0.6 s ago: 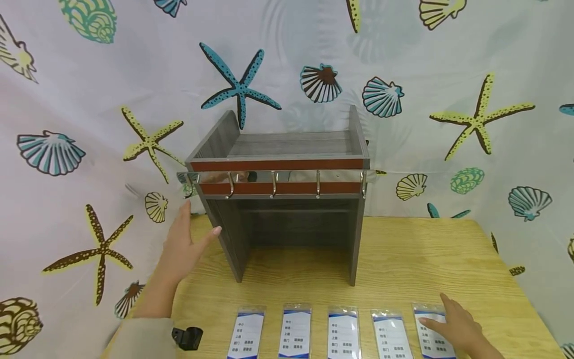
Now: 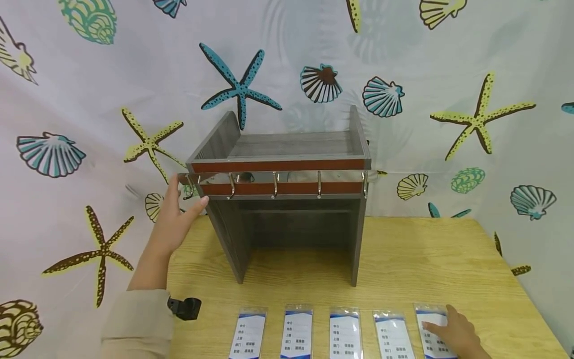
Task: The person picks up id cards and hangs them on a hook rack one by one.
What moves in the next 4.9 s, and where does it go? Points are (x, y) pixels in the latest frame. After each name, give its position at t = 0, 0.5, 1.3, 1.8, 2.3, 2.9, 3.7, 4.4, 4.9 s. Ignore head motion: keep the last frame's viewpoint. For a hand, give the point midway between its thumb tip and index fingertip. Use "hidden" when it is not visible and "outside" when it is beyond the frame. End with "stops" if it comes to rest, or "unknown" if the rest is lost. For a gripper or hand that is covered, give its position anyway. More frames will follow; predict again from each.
blue and white ID card in clear sleeve: (437, 333) (437, 333) (435, 333) (437, 333) (426, 332) (417, 312) (394, 279) (377, 261) (373, 244)
left hand: (186, 183) (185, 168) (191, 161) (189, 160) (187, 157) (190, 154) (193, 154) stops
right hand: (405, 301) (405, 305) (400, 305) (401, 303) (403, 296) (394, 274) (378, 246) (362, 232) (360, 218)

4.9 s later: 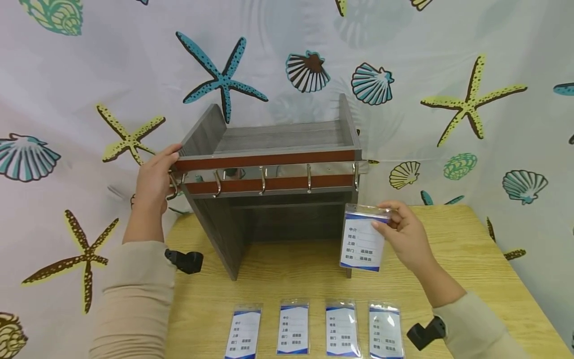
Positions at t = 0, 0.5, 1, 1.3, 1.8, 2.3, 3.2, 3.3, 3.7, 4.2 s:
blue and white ID card in clear sleeve: (364, 238) (358, 230) (356, 221) (356, 220) (357, 223) (359, 222) (358, 220) stops
right hand: (351, 212) (343, 202) (338, 192) (336, 191) (335, 193) (339, 188) (336, 192) (337, 191) (336, 189) (340, 188)

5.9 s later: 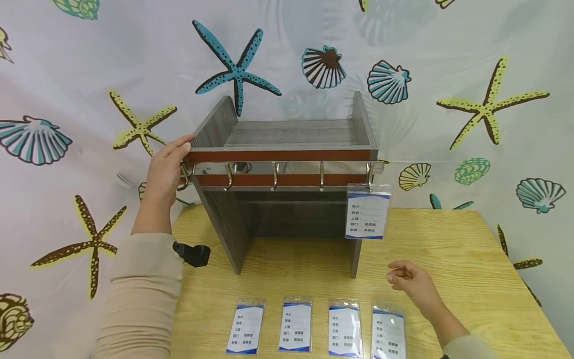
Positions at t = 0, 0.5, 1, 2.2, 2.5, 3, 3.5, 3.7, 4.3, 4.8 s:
blue and white ID card in clear sleeve: (388, 333) (388, 333) (388, 333) (387, 331) (385, 330) (387, 327) (388, 322) (385, 318) (373, 293) (367, 275)
right hand: (362, 262) (361, 281) (366, 293) (367, 303) (367, 303) (368, 299) (367, 289) (365, 283) (353, 262) (346, 246)

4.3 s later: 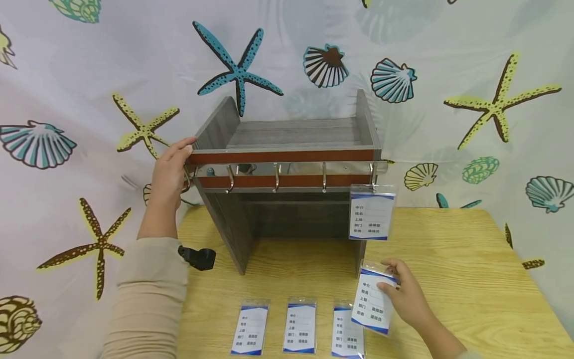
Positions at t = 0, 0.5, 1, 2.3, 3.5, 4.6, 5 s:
blue and white ID card in clear sleeve: (374, 299) (366, 280) (356, 272) (323, 224) (324, 227) (326, 216) (327, 217)
right hand: (356, 263) (349, 248) (338, 242) (306, 195) stops

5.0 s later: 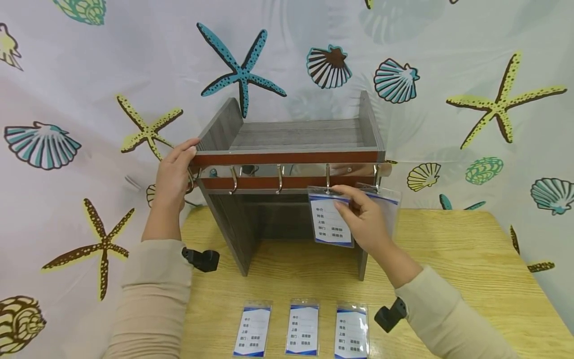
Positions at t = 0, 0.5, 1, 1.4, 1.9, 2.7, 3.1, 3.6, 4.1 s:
right hand: (314, 194) (321, 207) (325, 219) (330, 234) (331, 260) (334, 284) (334, 292) (334, 302) (335, 300)

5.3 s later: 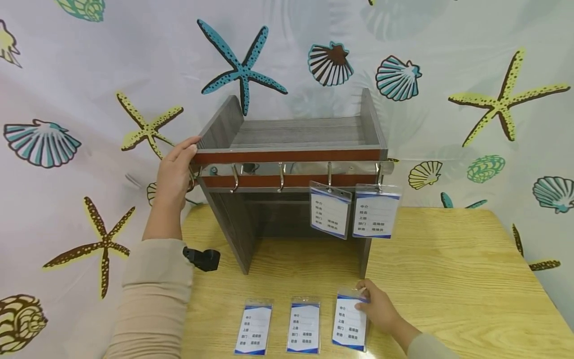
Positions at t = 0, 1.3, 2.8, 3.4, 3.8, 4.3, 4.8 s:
blue and white ID card in clear sleeve: (351, 319) (331, 277) (295, 237) (279, 223) (276, 224) (276, 227) (279, 218)
right hand: (334, 285) (318, 246) (286, 207) (269, 190) stops

